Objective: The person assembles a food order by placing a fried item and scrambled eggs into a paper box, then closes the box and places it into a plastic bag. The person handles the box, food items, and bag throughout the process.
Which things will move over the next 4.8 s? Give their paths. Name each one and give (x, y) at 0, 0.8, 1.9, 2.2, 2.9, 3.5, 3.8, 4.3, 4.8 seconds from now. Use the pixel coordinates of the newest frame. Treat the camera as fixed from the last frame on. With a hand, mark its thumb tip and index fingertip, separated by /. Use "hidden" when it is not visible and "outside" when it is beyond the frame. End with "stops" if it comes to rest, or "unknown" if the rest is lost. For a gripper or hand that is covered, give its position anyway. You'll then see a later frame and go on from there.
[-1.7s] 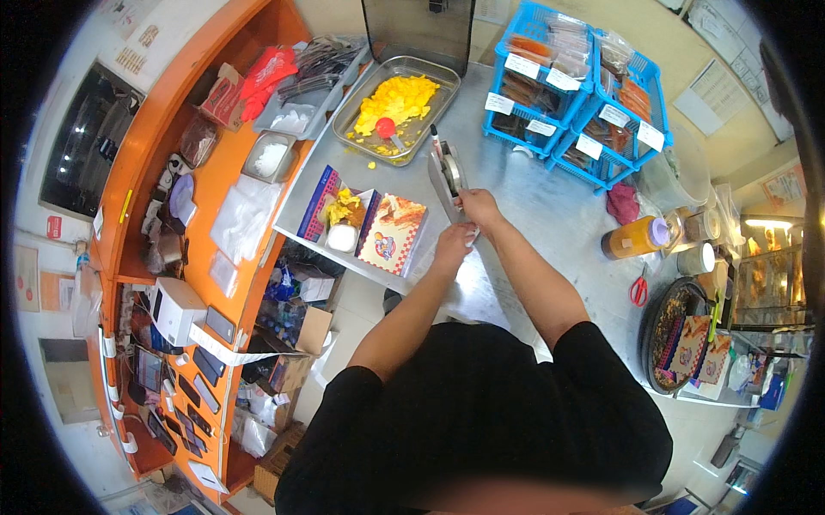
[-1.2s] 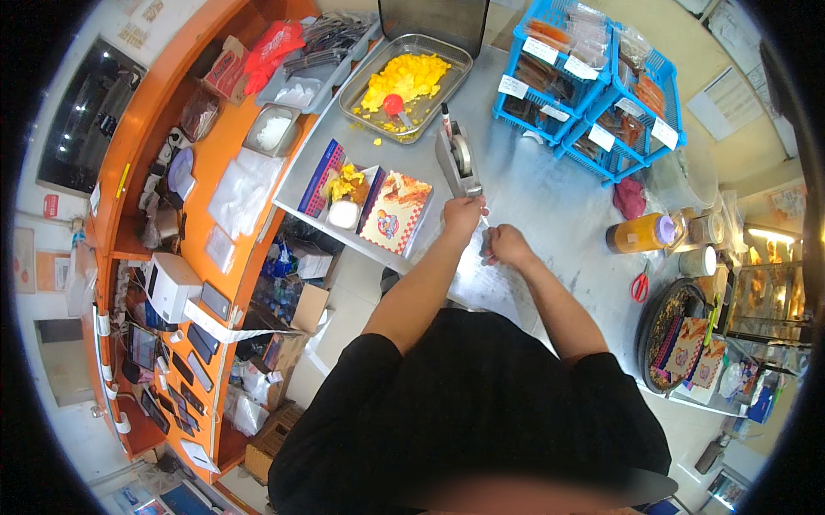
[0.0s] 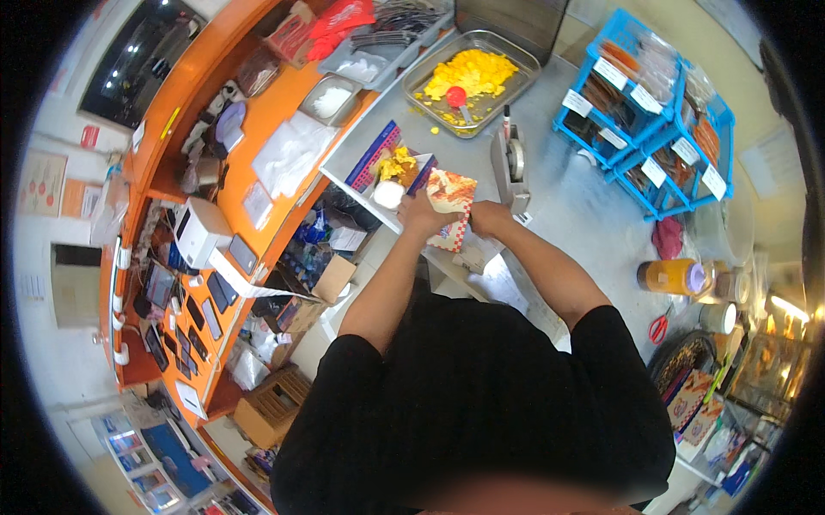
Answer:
printed paper meal box: (449, 207) (470, 216) (429, 211) (429, 211) (429, 211) (429, 211) (429, 211) (429, 211) (436, 204)
printed paper meal box: (393, 173) (393, 173) (379, 161) (392, 176) (390, 175) (395, 162) (384, 165) stops
left hand: (459, 219)/(423, 192) (471, 214)/(455, 190) (346, 168)/(337, 141) (365, 207)/(368, 192) (373, 221)/(373, 207) (404, 194)/(395, 161) (489, 212)/(489, 206) (530, 215)/(527, 223) (426, 193)/(429, 185)
right hand: (477, 222)/(472, 219) (508, 216)/(509, 216) (427, 138)/(419, 113) (439, 166)/(447, 147) (408, 176)/(434, 149) (401, 155)/(424, 131) (537, 182)/(545, 190) (526, 252)/(526, 260) (438, 212)/(446, 223)

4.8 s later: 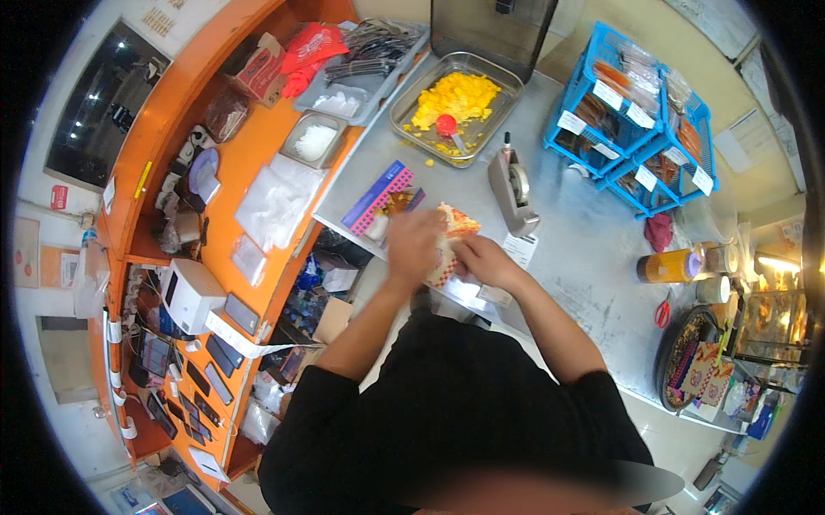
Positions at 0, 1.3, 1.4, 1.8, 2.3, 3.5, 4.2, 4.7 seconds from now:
printed paper meal box: (383, 206) (395, 212) (394, 214) (392, 207) (390, 206) (362, 228) (448, 238) (445, 234)
left hand: (442, 234)/(443, 224) (404, 178)/(386, 162) (376, 215)/(351, 205) (383, 220)/(392, 227) (376, 211)/(384, 213) (354, 230)/(369, 229) (459, 277)/(455, 253) (477, 318)/(481, 298)
right hand: (453, 249)/(460, 258) (417, 233)/(421, 233) (420, 235)/(423, 234) (415, 239)/(421, 240) (407, 228)/(413, 238) (378, 240)/(386, 246) (496, 292)/(497, 278) (504, 297)/(501, 287)

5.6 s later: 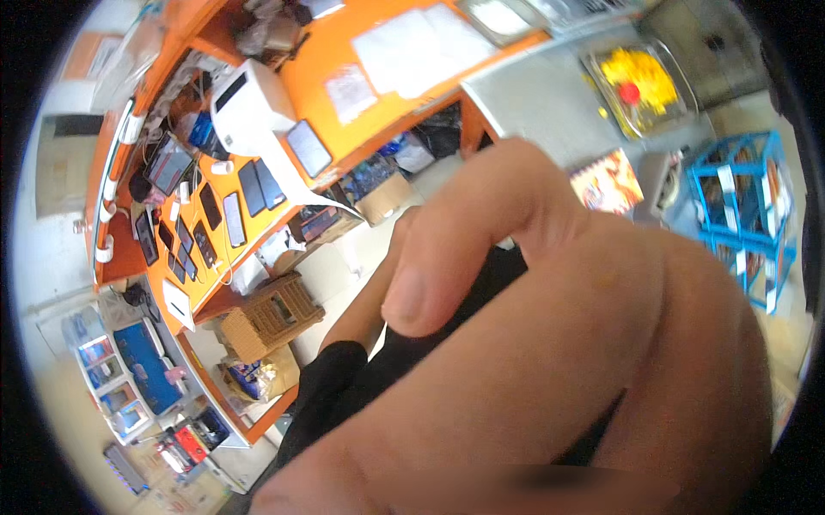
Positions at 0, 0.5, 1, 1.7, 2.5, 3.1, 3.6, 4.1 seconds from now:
clear plastic bag: hidden (384, 54) (406, 58) (405, 18) (417, 82) (408, 67) (403, 50) (405, 54)
left hand: (452, 220)/(447, 214) (409, 143)/(406, 139) (441, 108)/(431, 97) (338, 39)/(352, 22) (410, 73)/(402, 80) (375, 44)/(365, 40) (363, 92)/(361, 85) (354, 70)/(358, 73)
right hand: (487, 484)/(434, 446) (408, 61)/(404, 61) (425, 64)/(431, 62) outside/(461, 15) (423, 66)/(435, 70) (432, 33)/(429, 21) (453, 53)/(456, 37) (527, 14)/(524, 9)

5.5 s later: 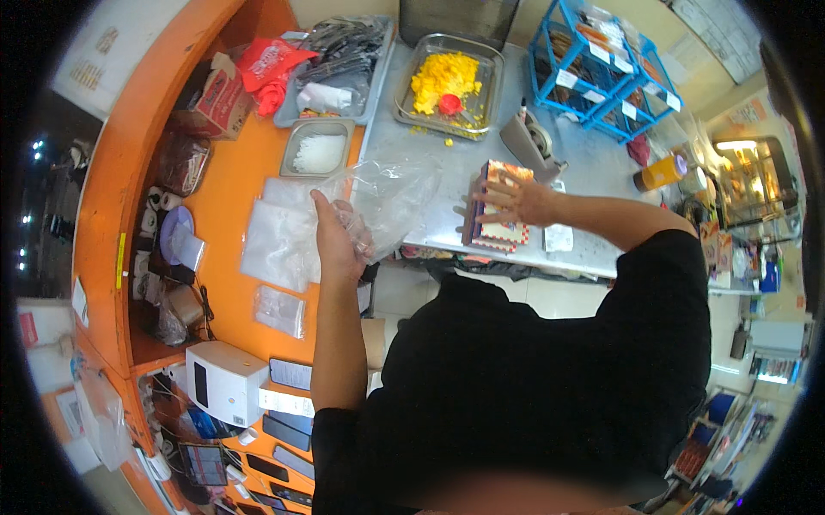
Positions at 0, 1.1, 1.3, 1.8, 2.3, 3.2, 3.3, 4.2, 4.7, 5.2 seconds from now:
printed paper meal box: (472, 219) (472, 219) (472, 219) (486, 188) (428, 191) (421, 184) (423, 187) (416, 205) (418, 186) (435, 239)
printed paper meal box: (503, 205) (415, 199) (419, 192) (419, 192) hidden hidden hidden hidden (403, 211) hidden
clear plastic bag: (387, 206) (409, 204) (410, 201) (413, 193) (420, 198) (420, 201) (422, 205) (421, 203) (418, 196) (443, 239)
left hand: (309, 194)/(341, 220) (370, 210)/(382, 233) (366, 215)/(372, 226) (378, 213)/(373, 201) (392, 209)/(389, 195) (416, 236)/(382, 211) (422, 229)/(392, 203) (436, 281)/(415, 254) (420, 214)/(418, 208) (434, 240)/(431, 223)
right hand: (521, 215)/(476, 213) (412, 222)/(387, 197) (471, 229)/(441, 211) (498, 224)/(465, 170) (439, 212)/(407, 181) (456, 193)/(436, 157) (446, 200)/(427, 169) (405, 195)/(396, 185) (420, 162)/(406, 142) (436, 224)/(391, 242)

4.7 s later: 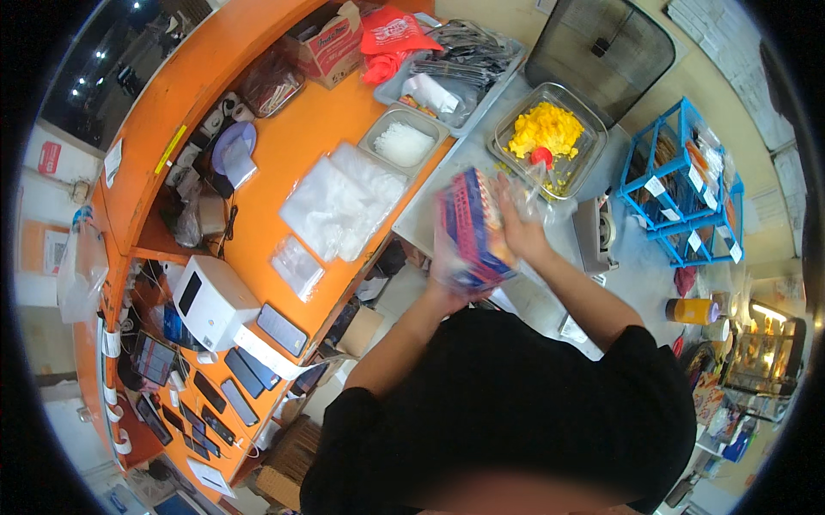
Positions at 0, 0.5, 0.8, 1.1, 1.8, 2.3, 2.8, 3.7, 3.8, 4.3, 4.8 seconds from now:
printed paper meal box: (485, 229) (476, 284) (482, 262) (482, 262) (475, 253) (476, 257) (471, 258) (471, 263) (471, 263) (473, 267) (471, 247)
clear plastic bag: (477, 232) (478, 280) (476, 264) (479, 263) (476, 267) (473, 268) (462, 250) (463, 262) (463, 261) (465, 263) (467, 247)
left hand: (470, 250)/(470, 241) (470, 277)/(475, 260) (474, 274)/(478, 265) (474, 277)/(477, 268) (468, 277)/(474, 263) (473, 256)/(476, 242) (467, 246)/(464, 247) (464, 257)/(465, 249) (462, 257)/(463, 251) (469, 255)/(465, 248) (457, 239)/(466, 228)
right hand: (494, 203)/(490, 177) (480, 265)/(433, 262) (429, 157)/(419, 153) (411, 142)/(414, 138) (488, 260)/(485, 255) (487, 263)/(486, 243) (471, 266)/(469, 258) (465, 262)/(484, 261) (465, 262)/(486, 262) (469, 249)/(471, 250) (568, 257)/(582, 258)

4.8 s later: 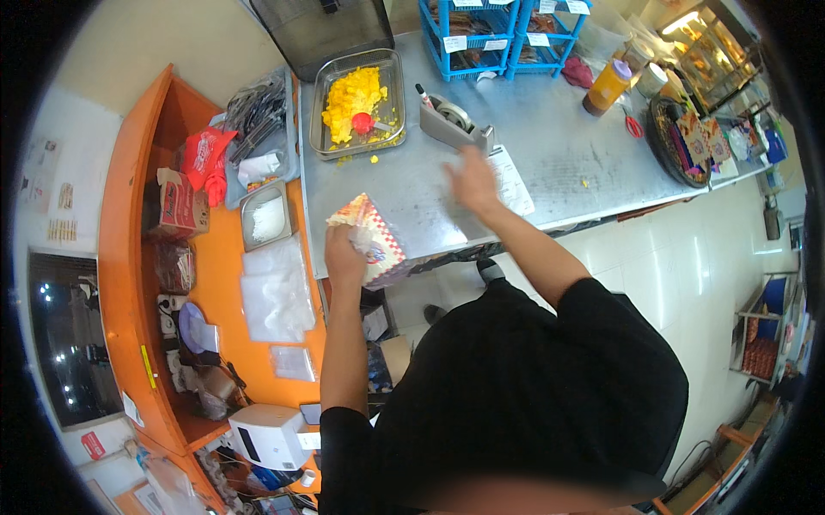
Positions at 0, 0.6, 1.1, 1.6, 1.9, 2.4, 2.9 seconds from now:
printed paper meal box: (366, 238) (351, 228) stops
clear plastic bag: (365, 241) (347, 232) stops
short paper receipt: (512, 182) (446, 204) (447, 242) (418, 289) (390, 275) (383, 294) (383, 294)
long printed receipt strip: (309, 440) (309, 440) (309, 440) (309, 440) (309, 440) (342, 457) (338, 506)
left hand: (353, 243)/(352, 229) (442, 195)/(441, 193) (433, 240)/(424, 228) (393, 257)/(395, 254) (403, 285)/(400, 284) (383, 404)/(380, 399) (380, 434)/(372, 428)
right hand: (448, 165)/(462, 153) (478, 171)/(484, 157) (490, 165)/(490, 172) (377, 247)/(374, 243) (366, 223)/(379, 187) (405, 366)/(396, 362) (376, 431)/(369, 437)

